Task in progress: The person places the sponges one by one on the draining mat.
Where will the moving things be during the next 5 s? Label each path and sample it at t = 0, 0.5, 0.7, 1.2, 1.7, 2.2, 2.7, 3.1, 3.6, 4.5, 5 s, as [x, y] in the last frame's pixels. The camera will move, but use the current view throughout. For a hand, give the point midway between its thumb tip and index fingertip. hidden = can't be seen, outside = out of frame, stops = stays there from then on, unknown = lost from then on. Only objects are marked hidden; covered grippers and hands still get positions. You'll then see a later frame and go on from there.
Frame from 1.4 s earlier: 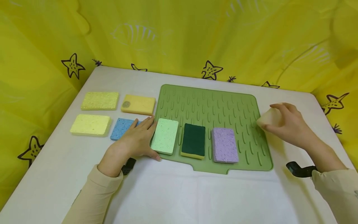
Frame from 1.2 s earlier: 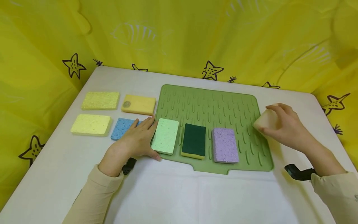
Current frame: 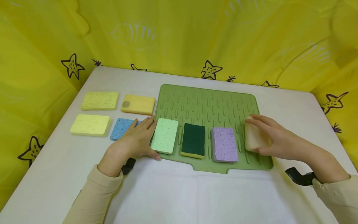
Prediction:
beige sponge: [257, 135] [255, 144] stops
blue sponge: [124, 129] [124, 129] [124, 129] [124, 129] [124, 129] [124, 129] [124, 129] [124, 129] [124, 129] [132, 130] [132, 130]
right hand: [252, 135] [250, 144] [249, 145] [249, 147] [253, 143] [256, 133] [268, 125] [266, 128] stops

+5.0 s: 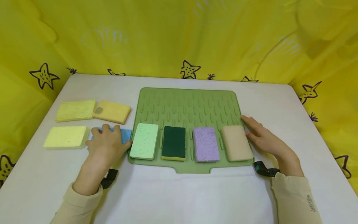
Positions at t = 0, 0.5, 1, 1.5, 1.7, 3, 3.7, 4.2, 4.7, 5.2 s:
blue sponge: [112, 138] [112, 141] [111, 138] [111, 131] [112, 127] [160, 113] [180, 110] [189, 107] [206, 106] [217, 108]
left hand: [126, 136] [123, 136] [123, 131] [121, 125] [124, 121] [173, 117] [192, 113] [201, 111] [215, 110] [227, 111]

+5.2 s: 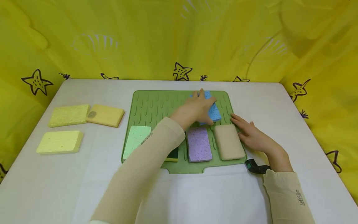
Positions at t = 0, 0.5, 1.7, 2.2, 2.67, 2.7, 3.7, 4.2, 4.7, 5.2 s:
blue sponge: [208, 108] [213, 108] [219, 106] stops
left hand: [218, 111] [222, 110] [225, 109] [223, 104] [213, 94] [213, 94] [188, 92] [164, 91] [137, 93] [119, 104]

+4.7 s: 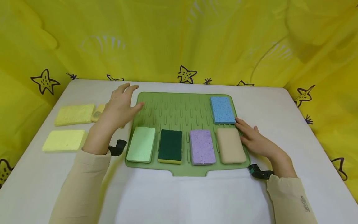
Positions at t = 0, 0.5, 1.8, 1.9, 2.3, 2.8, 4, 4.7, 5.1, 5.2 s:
golden yellow sponge with a gray spot: [110, 116] [110, 116] [112, 115] [112, 115] [112, 116] [113, 115] [116, 114] [123, 111] [137, 108] [142, 106]
left hand: [143, 94] [125, 105] [120, 114] [120, 114] [120, 114] [123, 113] [125, 113] [133, 112] [148, 109] [153, 108]

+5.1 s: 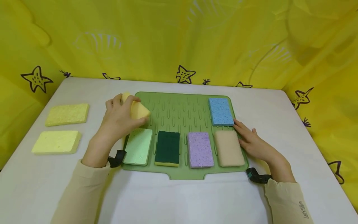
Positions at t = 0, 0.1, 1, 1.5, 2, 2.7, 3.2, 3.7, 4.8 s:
golden yellow sponge with a gray spot: [134, 109] [139, 107] [169, 106] [181, 108] [191, 109] [196, 112] stops
left hand: [145, 109] [150, 109] [180, 111] [193, 114] [202, 116] [209, 117] [208, 117] [209, 109] [161, 105]

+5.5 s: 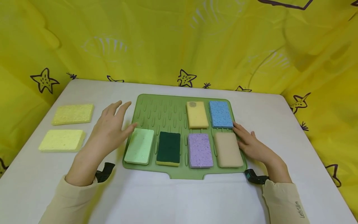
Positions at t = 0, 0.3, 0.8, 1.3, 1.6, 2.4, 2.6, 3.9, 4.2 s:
pale yellow sponge: [62, 141] [62, 141] [62, 141] [62, 141] [62, 141] [63, 140] [64, 140] [89, 126] [97, 123]
left hand: [134, 113] [119, 114] [100, 122] [84, 128] [80, 131] [74, 133] [74, 134] [101, 121] [110, 118]

